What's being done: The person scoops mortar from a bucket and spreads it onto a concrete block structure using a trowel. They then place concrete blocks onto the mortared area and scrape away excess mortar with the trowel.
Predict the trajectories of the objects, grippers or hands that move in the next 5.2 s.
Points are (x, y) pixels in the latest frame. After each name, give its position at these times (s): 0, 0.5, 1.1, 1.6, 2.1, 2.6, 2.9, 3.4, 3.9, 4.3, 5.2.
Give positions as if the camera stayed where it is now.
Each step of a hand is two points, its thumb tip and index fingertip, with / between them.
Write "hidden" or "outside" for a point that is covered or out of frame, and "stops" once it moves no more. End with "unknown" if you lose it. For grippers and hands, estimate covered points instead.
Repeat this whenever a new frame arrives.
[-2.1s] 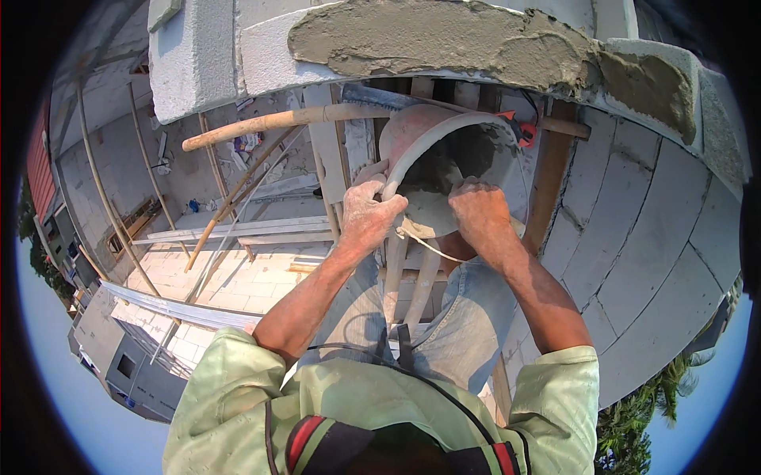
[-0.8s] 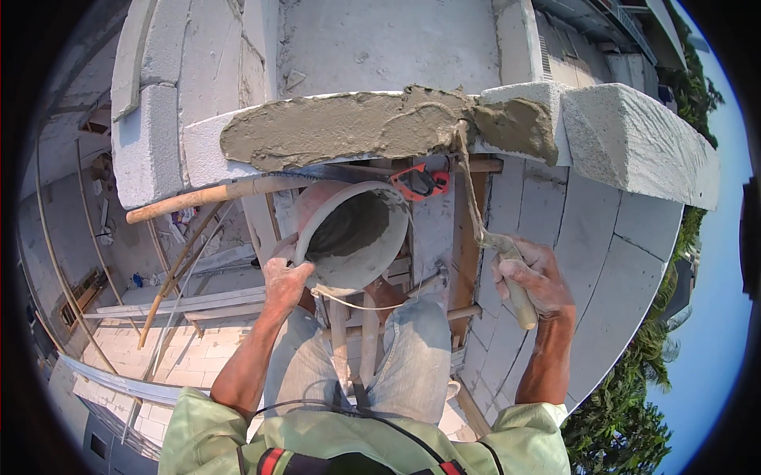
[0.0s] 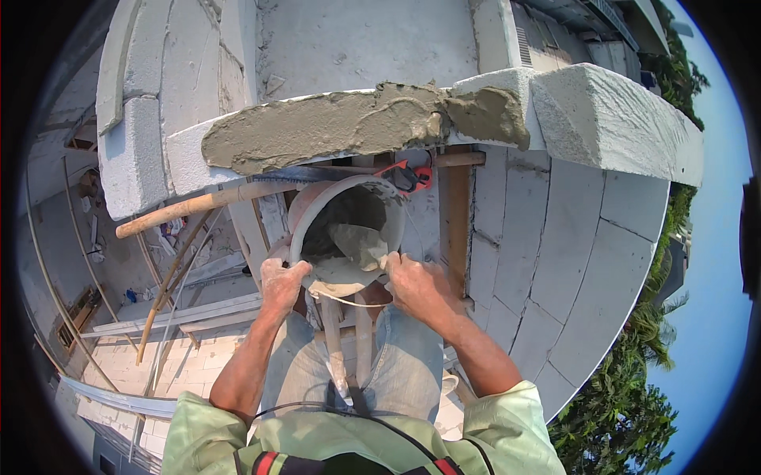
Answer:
gray plastic mortar bucket: (346, 234) (322, 244) (270, 274) (256, 280) (258, 284) (250, 287) (244, 283) (253, 286) (248, 276) stops
wooden-handled trowel: (375, 255) (333, 262) (283, 290) (272, 294) (274, 295) (265, 298) (261, 294) (267, 295) (263, 294) (266, 295) (268, 289)
white tapered concrete block: (616, 121) (616, 121) (600, 128) (577, 139) (300, 118) (324, 119) (345, 115) (344, 121) (338, 107) (318, 108) (347, 109)
left hand: (309, 266)/(302, 270) (273, 273)/(268, 276) (233, 309)/(229, 287) (230, 314)/(226, 305) (223, 330)/(215, 304) (210, 326)/(207, 309) (208, 327)/(202, 304) (215, 328)/(209, 303) (222, 321)/(220, 312) (227, 323)/(225, 313) (219, 323)/(213, 301)
right hand: (398, 281)/(403, 271) (615, 227)/(684, 159) (639, 198)/(650, 106) (626, 244)/(671, 131) (335, 160)/(260, 88) (334, 124)/(275, 84) (355, 135)/(298, 85) (369, 135)/(306, 86) (413, 169)/(341, 59) (374, 170)/(292, 76) (332, 234)/(293, 107)

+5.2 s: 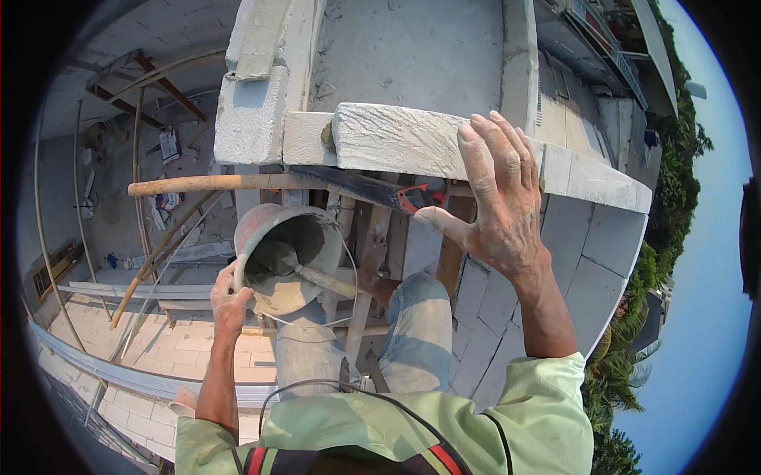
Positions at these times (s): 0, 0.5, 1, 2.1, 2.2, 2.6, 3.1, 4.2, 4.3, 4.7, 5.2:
gray plastic mortar bucket: (289, 256) (301, 263) (324, 264) (444, 249) (444, 252) (442, 267) (451, 267) (438, 247) stops
wooden-handled trowel: (301, 270) (311, 276) (336, 282) (446, 269) (446, 270) (429, 278) (446, 277) (438, 260) stops
left hand: (247, 292)/(243, 271) (256, 293)/(253, 272) (278, 292)/(274, 271) (420, 258)/(418, 251) (421, 258)/(418, 252) (410, 265)/(407, 260) (407, 277)/(397, 248) (444, 169)/(506, 115) (443, 169)/(505, 115) (445, 166)/(503, 113) (455, 158)/(486, 86)
right hand: (420, 222)/(445, 139) (355, 294)/(383, 261) (428, 239)/(424, 231) (479, 307)/(479, 314) (477, 309)/(471, 319) (472, 307)/(462, 303) (471, 280)/(459, 278) (451, 268)/(441, 265) (451, 267)/(441, 265) (453, 265)/(442, 262) (456, 273)/(450, 275)

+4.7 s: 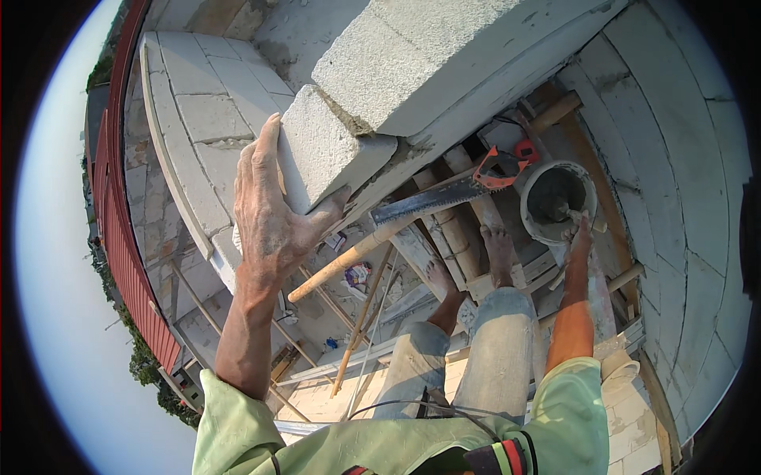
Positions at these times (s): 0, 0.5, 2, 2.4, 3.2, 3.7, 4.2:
wooden-handled trowel: (572, 214) (572, 214) hidden (571, 216) (542, 205) (512, 154) (538, 111)
left hand: (336, 195)/(280, 116) (327, 185)/(259, 117) (298, 189)/(213, 131) (328, 197)/(244, 124) (351, 193)/(290, 116) stops
right hand: (584, 213)/(574, 215) (589, 223)/(589, 226) (560, 209)/(571, 201) (579, 221)/(581, 213) (548, 263)/(571, 231) (531, 212)/(548, 159) (574, 172)/(577, 110)

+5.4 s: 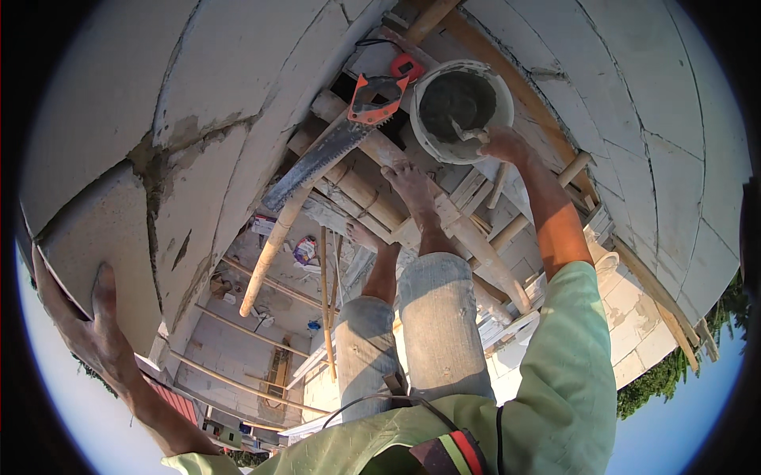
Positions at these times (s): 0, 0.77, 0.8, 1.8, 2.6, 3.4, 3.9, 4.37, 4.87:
wooden-handled trowel: (471, 133) (458, 130) (458, 130) (452, 137) (286, 261) (194, 299) (224, 286) (324, 300) (348, 265)
left hand: (102, 266)/(45, 240) (89, 275)/(54, 264) (87, 275)/(54, 264) (102, 281)/(40, 263) (144, 239)/(59, 206) (100, 247)/(68, 200) (100, 252)/(64, 206) (77, 293)/(60, 224) (165, 344)/(95, 285)
right hand: (481, 153)/(486, 135) (468, 150)/(475, 138) (468, 151)/(475, 140) (457, 163)/(455, 156) (289, 341)/(312, 308) (196, 367)/(225, 309) (235, 363)/(237, 312) (327, 376)/(356, 312) (346, 336)/(377, 265)

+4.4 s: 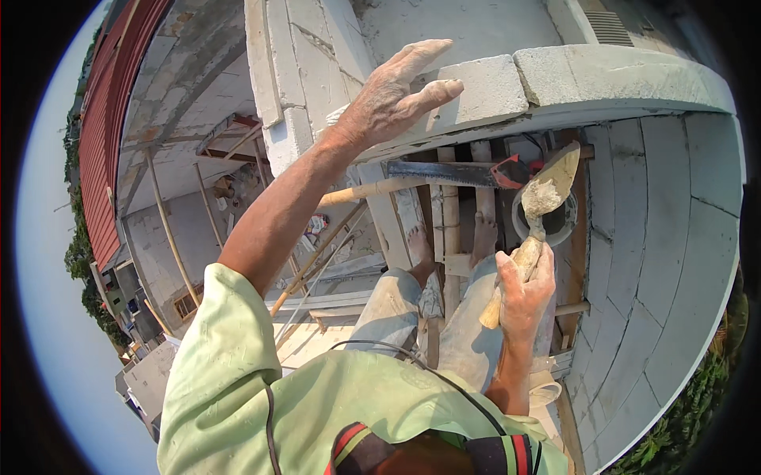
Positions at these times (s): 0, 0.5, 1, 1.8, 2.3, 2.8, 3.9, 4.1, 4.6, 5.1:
wooden-handled trowel: (535, 226) (530, 226) (567, 213) (569, 235) (567, 232) (568, 224) (548, 234) (552, 243) (578, 253) (607, 168)
left hand: (454, 96)/(436, 49) (391, 167)/(363, 82) (416, 141)/(417, 68) (412, 145)/(389, 92) (495, 194)/(493, 179) (520, 216)/(517, 209) (523, 224)/(520, 218) (527, 221)/(526, 214) (524, 210)/(520, 202) (480, 205)/(484, 185)
right hand: (501, 257)/(526, 242) (503, 253)/(532, 236) (543, 234)/(571, 222) (568, 251)/(576, 244) (566, 249)/(576, 245) (566, 249)/(575, 239) (547, 248)/(555, 237) (547, 258)/(557, 248) (565, 266)/(575, 259) (584, 200)/(600, 183)

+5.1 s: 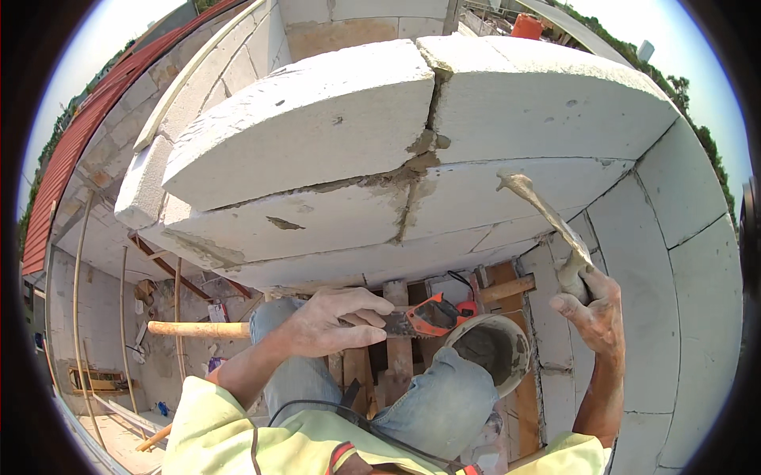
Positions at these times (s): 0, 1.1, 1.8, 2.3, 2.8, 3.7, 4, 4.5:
wooden-handled trowel: (573, 247) (498, 232) (384, 227) (450, 192) (523, 193) (550, 212) (633, 229) (615, 209)
left hand: (378, 339)/(386, 311) (297, 166)/(275, 77) (307, 165)/(279, 74) (307, 147)/(279, 76) (308, 146)/(282, 74) (309, 139)/(281, 72) (314, 136)/(289, 64) (315, 138)/(283, 67)
right hand: (550, 302)/(564, 279) (479, 283)/(467, 265) (385, 274)/(366, 273) (436, 242)/(429, 234) (512, 237)/(505, 232) (497, 261)/(499, 233) (611, 246)/(592, 162) (571, 231)/(546, 133)

